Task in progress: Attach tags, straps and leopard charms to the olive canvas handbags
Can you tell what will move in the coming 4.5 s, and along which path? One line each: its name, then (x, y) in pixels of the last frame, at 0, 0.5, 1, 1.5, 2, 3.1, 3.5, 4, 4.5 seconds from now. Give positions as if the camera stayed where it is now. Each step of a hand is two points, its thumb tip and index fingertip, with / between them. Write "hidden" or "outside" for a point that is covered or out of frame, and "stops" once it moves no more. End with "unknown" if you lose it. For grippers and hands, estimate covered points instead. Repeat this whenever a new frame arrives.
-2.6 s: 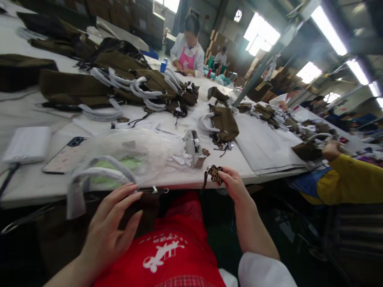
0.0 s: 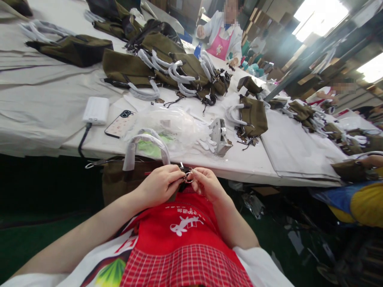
leopard charm with ring and cord: (189, 179) (187, 184) (181, 174) (185, 185) (189, 184) hidden hidden (167, 176) (165, 179)
left hand: (182, 179)/(186, 182) (183, 179)/(187, 178) (182, 168)/(181, 172) (177, 170)/(178, 173) (167, 162)/(160, 156) (170, 164)/(171, 169) (174, 161)/(168, 165) (159, 159)/(158, 163) (164, 172)/(161, 169)
right hand: (191, 172)/(189, 180) (193, 168)/(190, 177) (185, 172)/(183, 170) (183, 171)/(182, 179) (184, 170)/(184, 177) (172, 173)/(171, 174) (166, 178)/(164, 181) (167, 181)/(168, 168) (160, 190)/(163, 173)

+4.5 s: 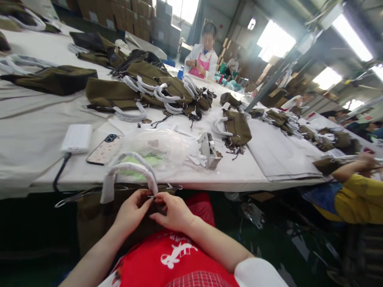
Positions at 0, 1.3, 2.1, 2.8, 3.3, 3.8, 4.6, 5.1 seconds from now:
leopard charm with ring and cord: (157, 205) hidden hidden (150, 203) (152, 202) (149, 211) (147, 212) (146, 210)
left hand: (154, 198)/(151, 194) (198, 178)/(195, 165) (210, 198)/(221, 187) (163, 215)/(161, 221) (155, 202)/(153, 205) (151, 207)/(152, 203) (150, 207)/(151, 204) (148, 205)/(150, 201)
right hand: (151, 219)/(154, 198) (228, 173)/(226, 172) (229, 194)/(228, 198) (168, 216)/(163, 218) (158, 205)/(154, 211) (164, 203)/(159, 205) (159, 204)/(155, 205) (160, 202)/(156, 204)

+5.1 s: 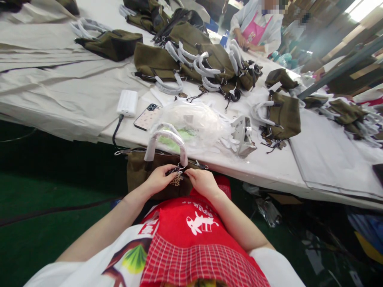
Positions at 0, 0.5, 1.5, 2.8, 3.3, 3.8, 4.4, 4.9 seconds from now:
leopard charm with ring and cord: (177, 177) (183, 170) (182, 177) (180, 176) (183, 173) (183, 172) (184, 172) (185, 179)
left hand: (179, 173)/(181, 170) (179, 167)/(181, 167) (181, 170)/(182, 170) (182, 168)/(179, 168) (183, 171)/(184, 170) (184, 169)/(185, 168) (184, 167)/(186, 169) (190, 169)/(188, 170)
right hand: (189, 174)/(185, 174) (187, 170)/(185, 173) (185, 168)/(185, 170) (184, 168)/(185, 170) (186, 169)/(183, 170) (184, 166)/(184, 168) (188, 168)/(188, 170) (194, 173)/(189, 172)

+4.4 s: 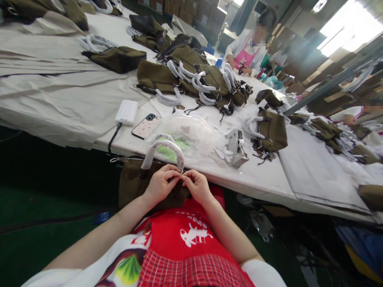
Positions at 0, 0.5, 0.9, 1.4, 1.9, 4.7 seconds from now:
left hand: (180, 177)/(182, 179) (186, 178)/(184, 180) (184, 176)/(183, 179) (184, 178)/(182, 182) (184, 179)/(184, 182) (168, 181)/(167, 177)
right hand: (184, 177)/(184, 179) (190, 183)/(184, 181) (196, 174)/(192, 170) (192, 172)/(192, 163) (187, 182)/(184, 167) (295, 123)/(288, 122)

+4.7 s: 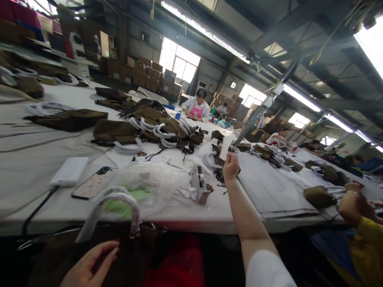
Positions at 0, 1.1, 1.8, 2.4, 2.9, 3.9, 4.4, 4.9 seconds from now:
leopard charm with ring and cord: hidden (133, 243) (131, 253) (130, 252) (127, 249) hidden hidden hidden
white wrapping paper sheet: (226, 147) outside outside (114, 279) (110, 282) outside outside outside
left hand: (116, 251)/(116, 246) (75, 286)/(85, 278) (126, 238)/(132, 241) (135, 239)/(135, 235) (133, 237)/(133, 231) (117, 244)/(123, 234) (117, 242)/(110, 250) (125, 228)/(127, 226)
right hand: (229, 155)/(226, 155) (124, 253)/(132, 250) (132, 252)/(130, 252) (125, 279)/(139, 281) (137, 230)/(141, 241) (123, 231)/(130, 242) (125, 237)/(131, 242) (125, 233)/(132, 241)

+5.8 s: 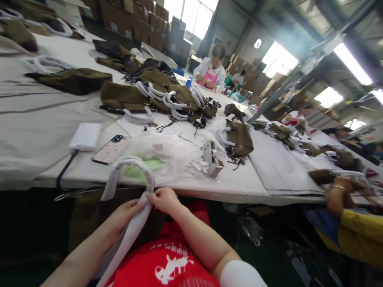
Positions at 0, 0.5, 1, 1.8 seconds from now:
white wrapping paper sheet: (129, 234) hidden hidden (131, 222)
right hand: (148, 194)/(153, 203) (218, 162)/(217, 165) (220, 176)/(218, 180) (143, 198)/(154, 206)

